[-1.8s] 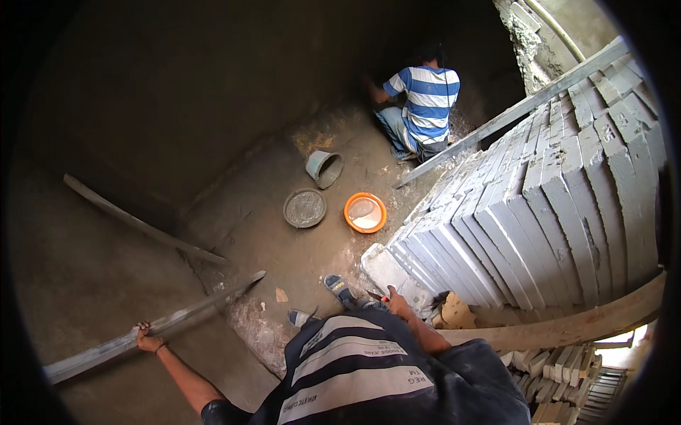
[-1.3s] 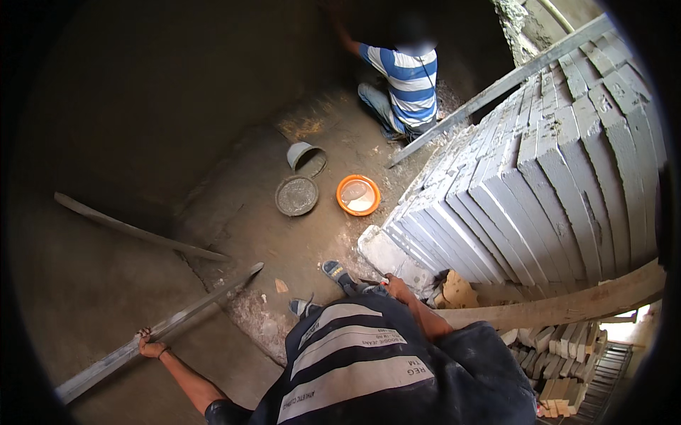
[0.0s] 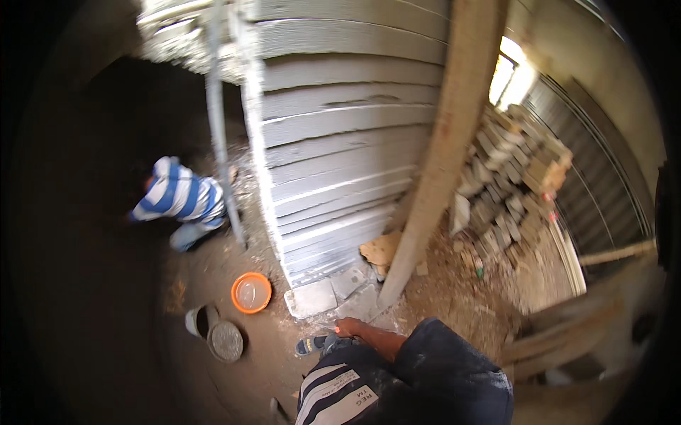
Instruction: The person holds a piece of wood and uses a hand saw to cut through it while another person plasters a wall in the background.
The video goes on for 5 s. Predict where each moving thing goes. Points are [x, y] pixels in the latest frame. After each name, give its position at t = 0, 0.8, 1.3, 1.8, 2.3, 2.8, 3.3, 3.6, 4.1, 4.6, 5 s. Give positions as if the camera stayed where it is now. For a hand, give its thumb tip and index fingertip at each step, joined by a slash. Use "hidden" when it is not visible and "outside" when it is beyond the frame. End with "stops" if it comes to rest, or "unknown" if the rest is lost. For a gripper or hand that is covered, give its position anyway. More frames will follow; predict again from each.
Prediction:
hand saw with orange handle: [332, 327] [418, 375] [397, 372] [391, 362] [349, 320] [295, 294] [292, 285] [290, 276] [283, 269] stops
long metal straightedge: [277, 410] hidden hidden hidden outside outside outside outside outside outside hidden
left hand: [280, 392]/[279, 388] [289, 366]/[290, 367] [294, 374]/[295, 371] [289, 382]/[290, 385] [283, 408]/[286, 405] outside outside outside [295, 418]/[297, 417] [310, 421]/[312, 421] [260, 407]/[262, 408]
right hand: [337, 332]/[337, 325] [408, 379]/[411, 377] [388, 376]/[390, 371] [388, 367]/[391, 361] [359, 322]/[365, 314] [310, 282]/[309, 277] [309, 271]/[307, 268] [308, 265]/[304, 265] [312, 306]/[317, 301] [261, 289]/[262, 299] [218, 189]/[225, 191]

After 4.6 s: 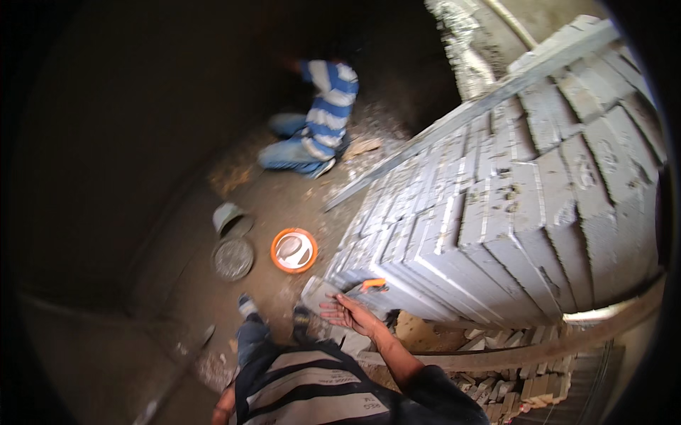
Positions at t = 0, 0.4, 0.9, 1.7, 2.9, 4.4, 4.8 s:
long cement-stained metal straightedge: [463, 115] [463, 115] [463, 115] [492, 85] [523, 92] [520, 109] [471, 121]
left hand: [241, 387]/[240, 387] [214, 340]/[214, 340] [212, 296]/[215, 301] [227, 255]/[229, 261] [242, 232]/[243, 237] [214, 280]/[215, 284] [207, 276]/[208, 279]
right hand: [340, 297]/[328, 299] [412, 203]/[415, 209] [473, 125]/[475, 132] [467, 90]/[487, 98] [483, 101]/[505, 117] [507, 114]/[523, 120] [387, 145]/[400, 145]

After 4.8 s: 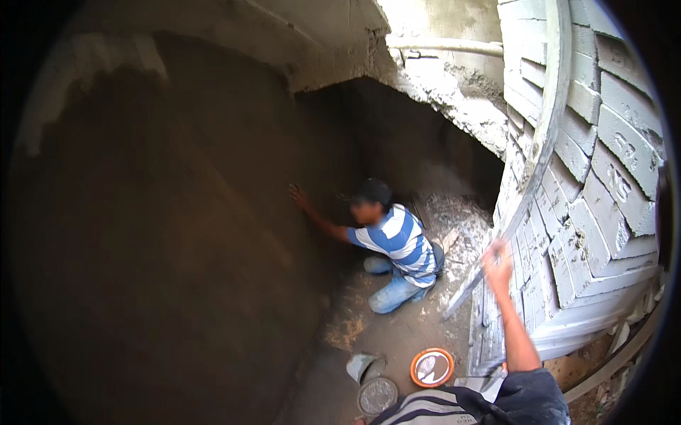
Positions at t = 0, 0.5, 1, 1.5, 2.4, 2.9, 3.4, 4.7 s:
hand saw with orange handle: [492, 367] [492, 367] [492, 367] [508, 360] [443, 333] [443, 308] [480, 251] [592, 94]
left hand: [364, 419]/[365, 421] [362, 423]/[361, 423] [366, 394]/[368, 395] [364, 410]/[365, 415] [465, 354]/[469, 339] [454, 337]/[460, 328] [506, 321]/[498, 285] [452, 337]/[457, 327]
right hand: [478, 264]/[487, 254] [445, 407]/[444, 411] [483, 396]/[483, 395] [524, 362]/[516, 366] [475, 355]/[476, 351] [443, 377]/[456, 364] [478, 349]/[488, 339] [641, 157]/[651, 149]

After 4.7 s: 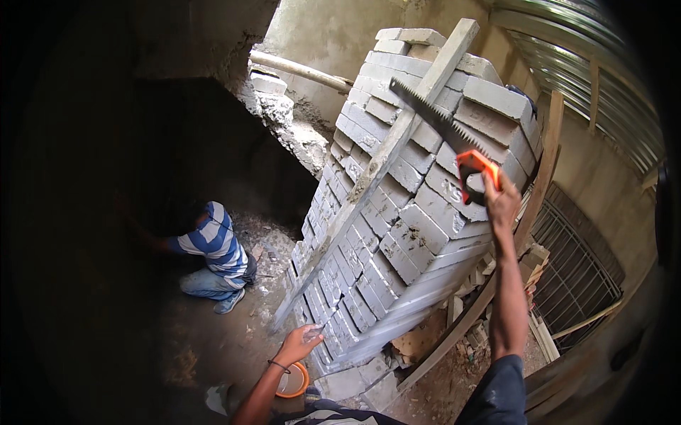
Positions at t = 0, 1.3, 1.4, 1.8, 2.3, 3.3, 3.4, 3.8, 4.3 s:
hand saw with orange handle: [449, 133] [359, 267] [352, 283] [391, 238] [351, 316] [319, 315] [319, 317] [320, 325] [319, 324]
left hand: [321, 337]/[318, 328] [307, 374]/[303, 368] [302, 378]/[297, 372] [302, 390]/[297, 385] [284, 395]/[282, 391] [245, 423]/[245, 422] outside outside outside
right hand: [485, 174]/[493, 170] [373, 300]/[385, 300] [365, 309]/[376, 309] [394, 290]/[401, 293] [355, 343]/[362, 343] [324, 344]/[332, 342] [323, 346]/[331, 344] [325, 351]/[332, 351] [322, 348]/[327, 343]

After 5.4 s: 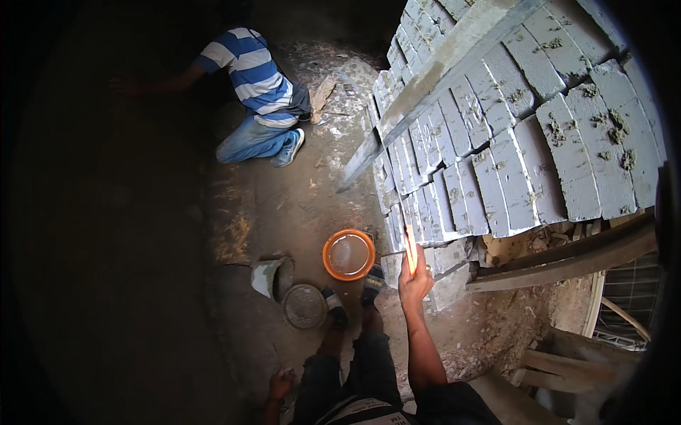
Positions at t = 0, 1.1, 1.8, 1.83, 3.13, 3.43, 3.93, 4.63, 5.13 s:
hand saw with orange handle: [408, 225] [396, 229] [395, 231] [395, 231] [351, 211] [348, 212] [358, 224] [393, 237] [502, 200]
left hand: [291, 372]/[290, 370] [286, 370]/[286, 367] [281, 369]/[282, 365] [281, 369]/[282, 366] [286, 386]/[286, 387] [290, 389]/[290, 389] [291, 387]/[292, 388] [278, 357]/[278, 351] [280, 351]/[280, 348]
right hand: [407, 258]/[419, 245] [393, 262]/[406, 245] [391, 264]/[403, 249] [391, 264]/[404, 249] [354, 236]/[361, 228] [350, 234]/[355, 228] [361, 241]/[365, 235] [420, 290]/[428, 276] [512, 284]/[522, 271]

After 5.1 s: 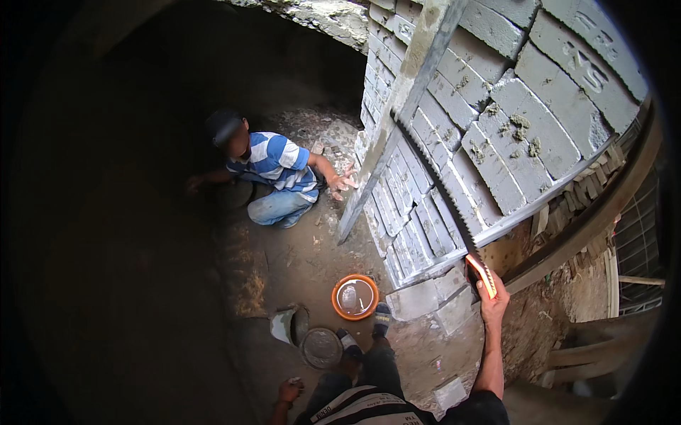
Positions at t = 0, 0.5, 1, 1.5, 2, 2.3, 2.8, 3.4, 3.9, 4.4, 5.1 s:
hand saw with orange handle: [455, 218] [436, 297] [416, 354] [410, 338] [409, 339] [408, 346] [411, 350] [409, 351] stops
left hand: [300, 382]/[300, 380] [299, 379]/[301, 381] [305, 366]/[307, 369] [307, 377]/[305, 377] [310, 377]/[308, 377] stops
right hand: [481, 281]/[488, 269] [455, 330]/[460, 323] [422, 365]/[429, 366] [417, 345]/[423, 344] [414, 345]/[423, 340] [411, 350]/[421, 345] [413, 354]/[422, 348] [411, 356]/[418, 349] stops

